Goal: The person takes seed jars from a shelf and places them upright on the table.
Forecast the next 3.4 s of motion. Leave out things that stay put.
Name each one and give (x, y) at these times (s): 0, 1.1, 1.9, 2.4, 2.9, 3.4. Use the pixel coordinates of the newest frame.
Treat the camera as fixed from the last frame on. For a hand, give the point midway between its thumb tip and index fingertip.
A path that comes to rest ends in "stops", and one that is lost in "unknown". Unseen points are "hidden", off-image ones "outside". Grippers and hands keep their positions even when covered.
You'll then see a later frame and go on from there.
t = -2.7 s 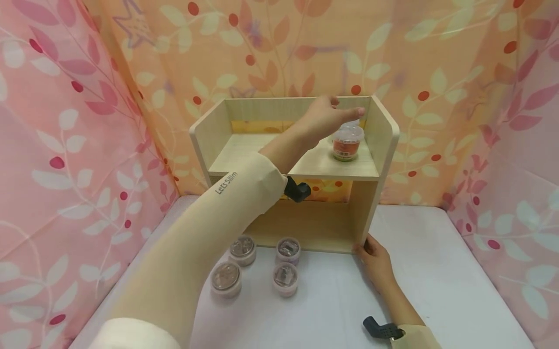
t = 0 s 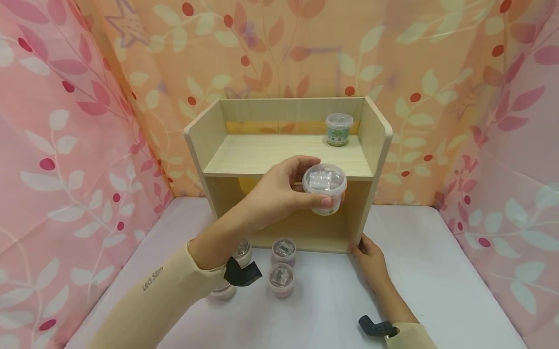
seed jar with orange label: (325, 188) (326, 236) (328, 251) (330, 254) stops
left hand: (325, 181) (328, 236) (330, 249) (333, 254) (334, 255) (330, 234)

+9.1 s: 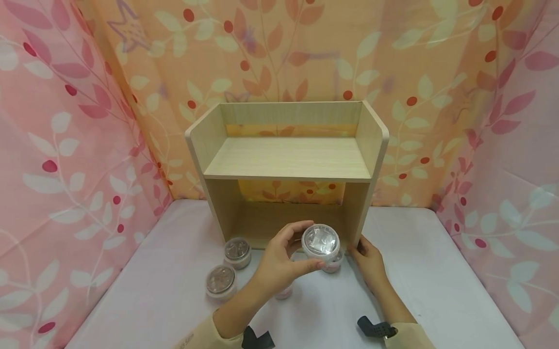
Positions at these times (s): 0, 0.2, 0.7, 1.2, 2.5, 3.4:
seed jar with green label: (321, 245) (325, 253) (328, 264) (327, 269) (329, 284) (330, 284)
left hand: (319, 246) (324, 254) (327, 266) (327, 269) (331, 284) (332, 284)

